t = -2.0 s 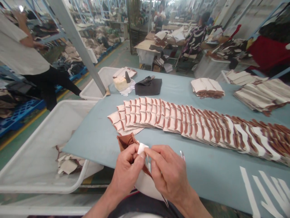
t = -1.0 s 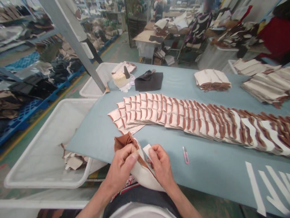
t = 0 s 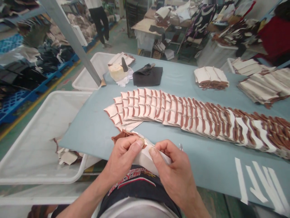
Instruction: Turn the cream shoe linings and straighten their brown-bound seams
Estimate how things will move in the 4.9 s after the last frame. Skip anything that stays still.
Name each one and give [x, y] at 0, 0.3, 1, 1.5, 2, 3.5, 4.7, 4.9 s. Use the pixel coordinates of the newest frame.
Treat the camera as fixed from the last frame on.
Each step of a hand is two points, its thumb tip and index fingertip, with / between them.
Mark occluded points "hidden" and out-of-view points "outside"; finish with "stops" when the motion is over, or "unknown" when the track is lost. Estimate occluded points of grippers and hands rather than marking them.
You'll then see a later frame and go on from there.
cream shoe lining with brown inside: [141, 157] [139, 159] [138, 162] [137, 161] [137, 156] [141, 169] [140, 168] [137, 172]
white fabric strip: [158, 156] [156, 158] [156, 161] [155, 161] [148, 157] [152, 182] [141, 182] [143, 188]
left hand: [143, 140]/[138, 157] [142, 143]/[136, 160] [138, 144]/[136, 162] [143, 155]/[143, 161] [140, 152]/[141, 158] [139, 151]/[147, 155] [136, 161]/[149, 158] [133, 162]/[146, 161]
right hand: [152, 149]/[154, 158] [150, 151]/[152, 161] [148, 152]/[152, 161] [148, 153]/[151, 161] [146, 148]/[150, 158] [153, 152]/[165, 156] [148, 160]/[150, 161] [150, 165]/[154, 168]

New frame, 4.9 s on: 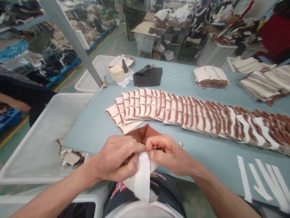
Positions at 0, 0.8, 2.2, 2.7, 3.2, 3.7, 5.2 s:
cream shoe lining with brown inside: [137, 163] [135, 159] [135, 161] [131, 167] [129, 172] [150, 172] [144, 190]
white fabric strip: [143, 177] [140, 180] [130, 178] [126, 200] [100, 190] hidden hidden
left hand: [133, 155]/[146, 153] [138, 156]/[120, 161] [135, 148]/[124, 161] [136, 174]/[112, 174] [106, 148]/[93, 154] [148, 157]/[150, 157] [142, 151]/[147, 154]
right hand: [149, 157]/[153, 160] [151, 156]/[145, 162] [141, 156]/[141, 163] [135, 168]/[141, 172] [154, 149]/[158, 157] [162, 152]/[163, 159] [151, 153]/[152, 157]

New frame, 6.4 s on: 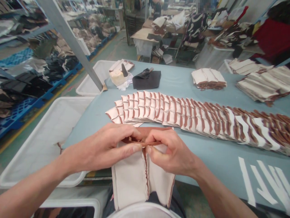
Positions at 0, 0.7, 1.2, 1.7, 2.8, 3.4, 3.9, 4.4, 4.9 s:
cream shoe lining with brown inside: [143, 168] [143, 165] [147, 166] [143, 169] [152, 176] [158, 185] [161, 191] [163, 182] [164, 188]
left hand: [137, 146]/[140, 147] [150, 146]/[138, 149] [158, 139]/[136, 147] [152, 154]/[134, 156] [138, 150]/[142, 151] [149, 157]/[146, 169] [160, 157]/[150, 171] [156, 155]/[150, 170] [171, 171]/[152, 174]
right hand: [150, 148]/[150, 153] [151, 144]/[153, 152] [153, 144]/[164, 155] [153, 149]/[155, 160] [155, 149]/[160, 159] [157, 159]/[163, 163] [158, 163]/[167, 167] [168, 155]/[166, 158] [158, 156]/[168, 164]

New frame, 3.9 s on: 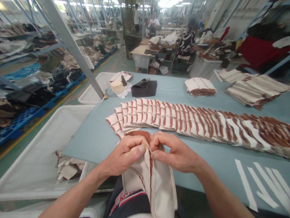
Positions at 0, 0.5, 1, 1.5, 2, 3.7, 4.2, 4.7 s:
cream shoe lining with brown inside: [150, 173] [152, 166] [151, 168] [147, 165] [143, 160] [147, 169] stops
left hand: [149, 145]/[142, 159] [146, 145]/[142, 158] [155, 151]/[143, 160] [136, 147]/[136, 155] [136, 144]/[134, 150] [136, 144]/[139, 149] [133, 148]/[139, 149] [137, 147]/[136, 152]
right hand: [149, 152]/[156, 156] [156, 145]/[154, 148] [148, 146]/[157, 153] [147, 147]/[149, 151] [146, 140]/[144, 143] [146, 148]/[150, 149] [144, 148]/[148, 149] [149, 150]/[147, 154]

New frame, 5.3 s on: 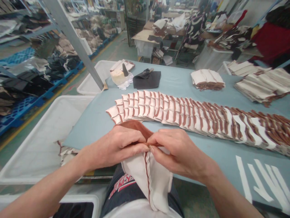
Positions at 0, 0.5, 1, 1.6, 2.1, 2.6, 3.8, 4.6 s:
cream shoe lining with brown inside: [148, 166] [149, 164] [145, 166] [154, 173] [157, 172] [157, 176] stops
left hand: [147, 148]/[142, 154] [140, 159]/[129, 164] [129, 150]/[117, 161] [145, 144]/[147, 151] [147, 139]/[143, 148] [153, 148]/[152, 159] [161, 155]/[154, 164] [158, 155]/[152, 163]
right hand: [153, 146]/[151, 153] [161, 146]/[162, 147] [168, 147]/[168, 148] [160, 146]/[164, 149] [159, 137]/[163, 139] [159, 152]/[166, 150] [161, 154]/[168, 156] [162, 153]/[165, 155]

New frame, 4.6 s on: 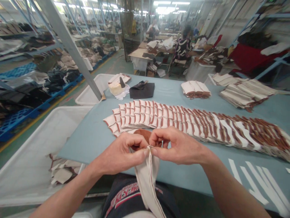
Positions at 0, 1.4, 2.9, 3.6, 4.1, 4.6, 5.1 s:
cream shoe lining with brown inside: [147, 170] [144, 176] [142, 168] [143, 169] [143, 170] [142, 174] [141, 174]
left hand: [148, 152]/[144, 160] [143, 158]/[139, 162] [142, 151]/[135, 157] [143, 149]/[136, 156] [144, 153]/[136, 158] [139, 155]/[134, 161] [139, 155]/[136, 160]
right hand: [152, 151]/[155, 152] [151, 156]/[154, 158] [146, 149]/[150, 152] [144, 148]/[150, 151] [144, 149]/[149, 152] [146, 153]/[149, 154] [144, 152]/[148, 154]

